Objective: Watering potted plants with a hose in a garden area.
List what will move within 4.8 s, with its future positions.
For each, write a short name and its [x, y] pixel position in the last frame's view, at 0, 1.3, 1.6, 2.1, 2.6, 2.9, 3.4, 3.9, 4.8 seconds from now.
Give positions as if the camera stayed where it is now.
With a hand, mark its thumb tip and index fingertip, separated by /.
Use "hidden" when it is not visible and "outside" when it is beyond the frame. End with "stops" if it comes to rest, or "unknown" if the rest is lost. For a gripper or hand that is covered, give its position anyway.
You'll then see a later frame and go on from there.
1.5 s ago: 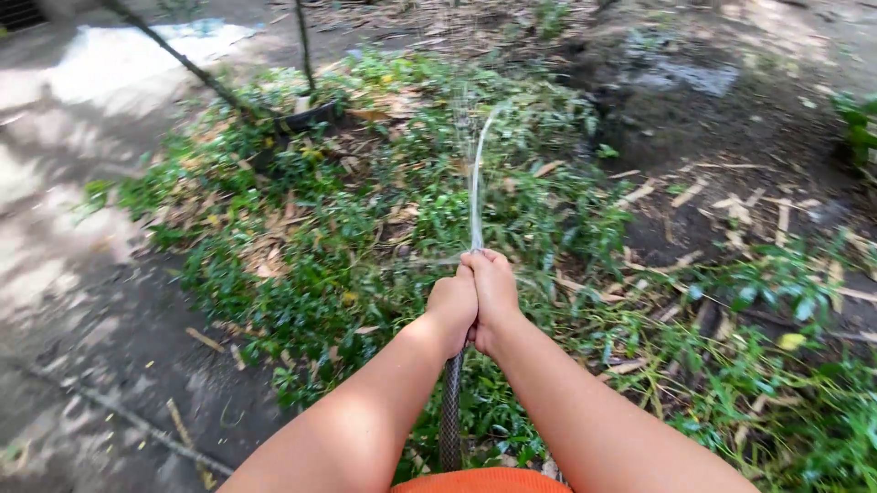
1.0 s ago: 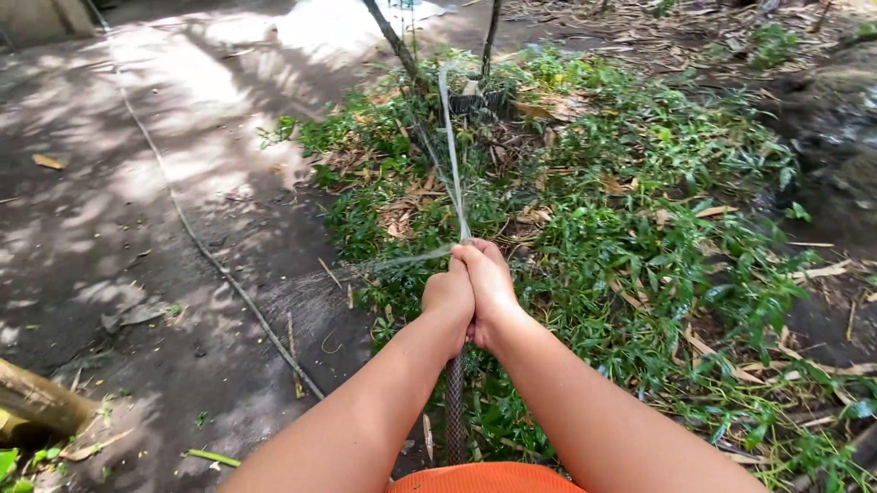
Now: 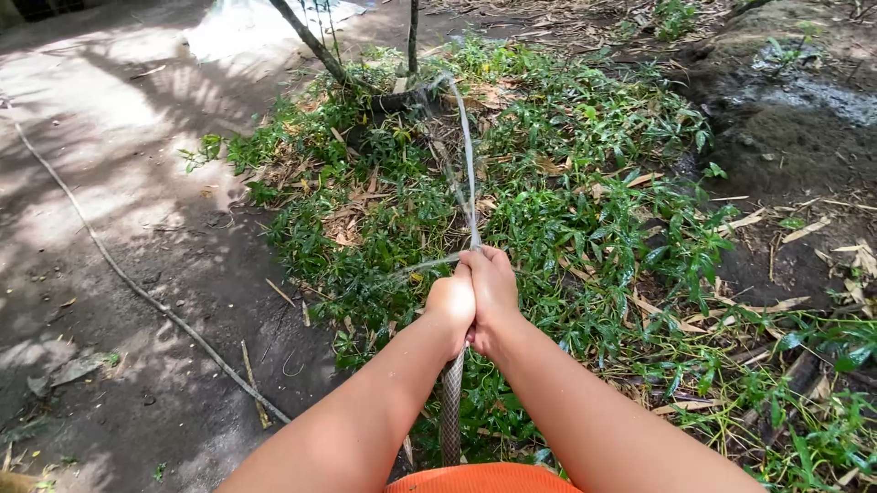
left hand: [464, 258]/[483, 295] [445, 250]/[466, 290] [445, 242]/[466, 277] [448, 245]/[473, 284] [452, 242]/[479, 278] [451, 247]/[478, 285] [452, 243]/[478, 283] [454, 243]/[481, 279] [457, 240]/[485, 278]
right hand: [465, 253]/[468, 250] [443, 246]/[446, 245] [455, 235]/[452, 230] [463, 241]/[456, 239] [467, 236]/[459, 231] [466, 240]/[458, 238] [466, 238]/[459, 231] [469, 237]/[463, 231] [472, 236]/[467, 227]

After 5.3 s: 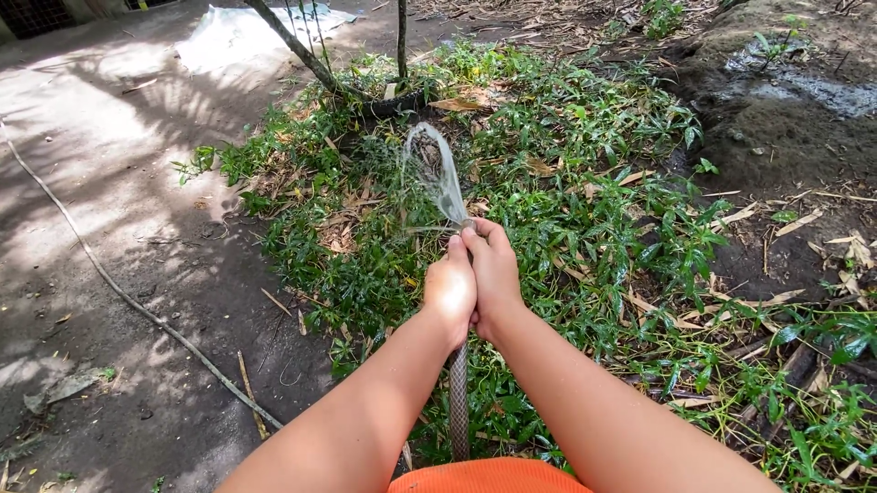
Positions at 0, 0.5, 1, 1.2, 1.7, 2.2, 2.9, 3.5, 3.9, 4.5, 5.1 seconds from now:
gray braided garden hose: [458, 386] [460, 387] [461, 386] [460, 385] [459, 389] [448, 395] [436, 409] [428, 417] [427, 422] [409, 428] [438, 419]
left hand: [455, 236]/[484, 269] [454, 239]/[480, 275] [456, 238]/[485, 267] [455, 238]/[485, 265] [445, 240]/[475, 260] [423, 247]/[453, 266] [398, 260]/[429, 278] [386, 270]/[422, 293] [378, 276]/[415, 294] [354, 284]/[392, 297] [408, 269]/[441, 298]
right hand: [469, 231]/[463, 225] [468, 233]/[462, 229] [470, 231]/[464, 227] [470, 231]/[464, 226] [458, 233]/[451, 228] [436, 241]/[429, 236] [410, 252]/[402, 250] [396, 257]/[389, 259] [387, 264]/[380, 264] [364, 272]/[355, 271] [420, 261]/[412, 261]

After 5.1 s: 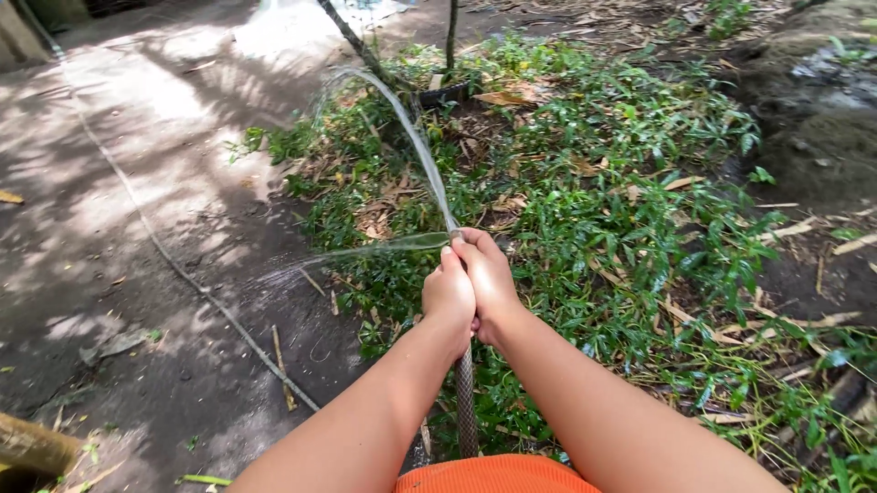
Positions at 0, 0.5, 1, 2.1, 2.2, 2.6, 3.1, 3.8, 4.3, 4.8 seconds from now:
gray braided garden hose: [465, 390] [501, 385] [499, 374] [479, 376] [477, 377] [480, 375] [496, 368] [519, 372] [555, 375] [553, 380]
left hand: [446, 247]/[474, 277] [518, 241]/[540, 280] [505, 232]/[532, 260] [473, 234]/[501, 260] [468, 234]/[495, 257] [476, 232]/[505, 259] [498, 227]/[527, 256] [542, 230]/[559, 275] [600, 233]/[615, 274] [591, 243]/[605, 287]
right hand: [458, 239]/[450, 238] [533, 236]/[526, 233] [519, 226]/[513, 221] [485, 226]/[478, 221] [479, 226]/[473, 223] [488, 226]/[480, 222] [512, 220]/[504, 217] [562, 225]/[554, 222] [621, 230]/[615, 223] [608, 237]/[600, 235]

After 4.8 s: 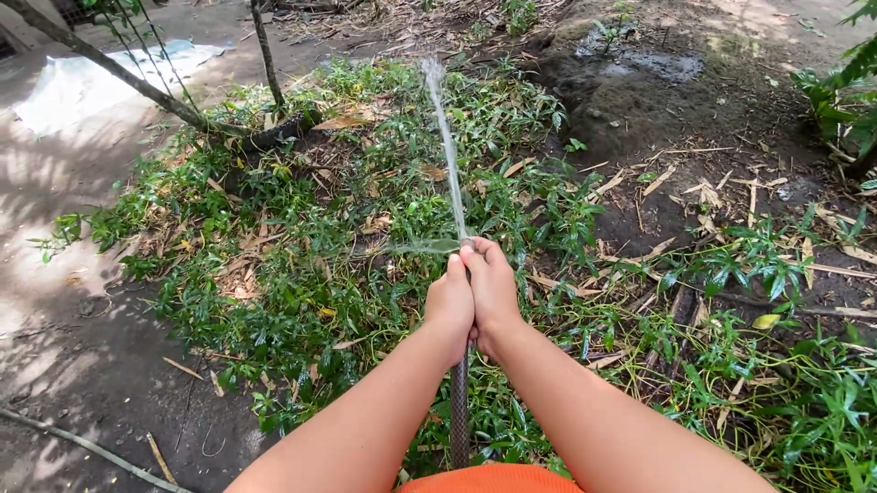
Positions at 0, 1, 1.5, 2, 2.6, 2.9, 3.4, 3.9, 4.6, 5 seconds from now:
gray braided garden hose: [459, 400] [452, 403] [438, 405] [311, 366] [37, 423] [57, 399] [60, 394] outside outside outside
left hand: [455, 256]/[480, 292] [438, 258]/[468, 282] [414, 254]/[446, 274] [157, 192]/[220, 203] outside outside outside outside outside outside
right hand: [466, 248]/[461, 247] [449, 250]/[444, 244] [424, 245]/[420, 240] [159, 172]/[147, 169] outside outside outside outside outside outside

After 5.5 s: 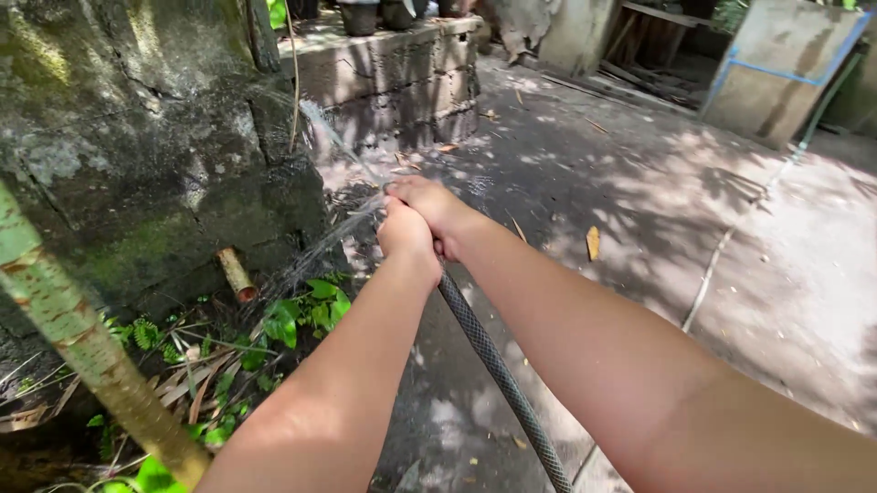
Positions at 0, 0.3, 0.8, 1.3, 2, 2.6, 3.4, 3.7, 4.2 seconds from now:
gray braided garden hose: [489, 353] [485, 281] [461, 235] [457, 221] [438, 180] [430, 163] [433, 142] [444, 137] [437, 119]
left hand: [384, 196]/[421, 206] [391, 124]/[423, 137] [407, 106]/[430, 116] [404, 118]/[427, 131] [390, 41]/[408, 57] [368, 50]/[391, 73] [415, 16]/[421, 40] [419, 7]/[425, 32] outside/[410, 11]
right hand: [390, 185]/[384, 185] [392, 120]/[384, 119] [407, 104]/[405, 108] [406, 113]/[402, 117] [396, 35]/[393, 36] [379, 43]/[376, 40] outside outside outside

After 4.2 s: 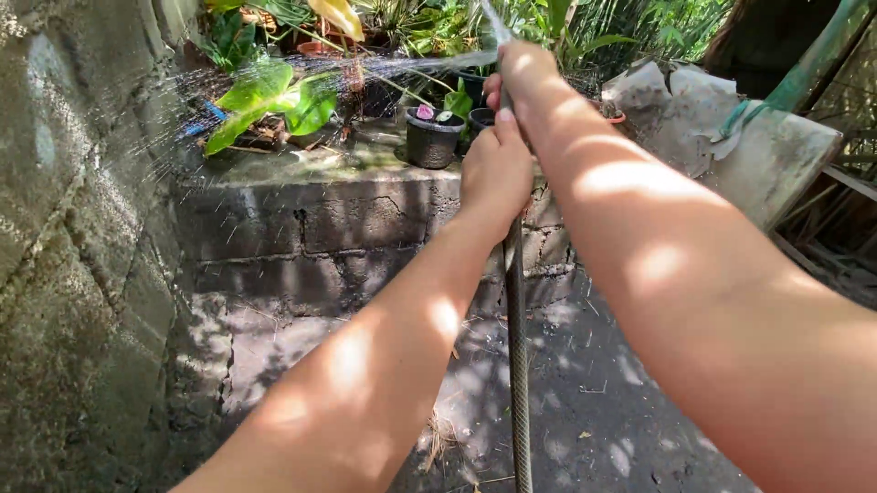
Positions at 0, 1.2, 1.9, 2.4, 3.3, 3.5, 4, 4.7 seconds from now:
gray braided garden hose: [515, 308] [432, 304] [436, 354] [450, 367] [472, 382] [498, 376] [488, 371] [484, 373]
left hand: [503, 110]/[516, 144] [414, 95]/[445, 150] [413, 174]/[443, 217] [436, 188]/[457, 233] [513, 205]/[519, 252] [495, 190]/[517, 240] [507, 181]/[521, 232] [486, 180]/[506, 230]
right hand: [508, 50]/[497, 57] [395, 45]/[391, 52] [378, 124]/[379, 123] [414, 143]/[413, 145] [545, 155]/[557, 156] [484, 128]/[483, 122] [520, 122]/[525, 123] [472, 116]/[473, 115]

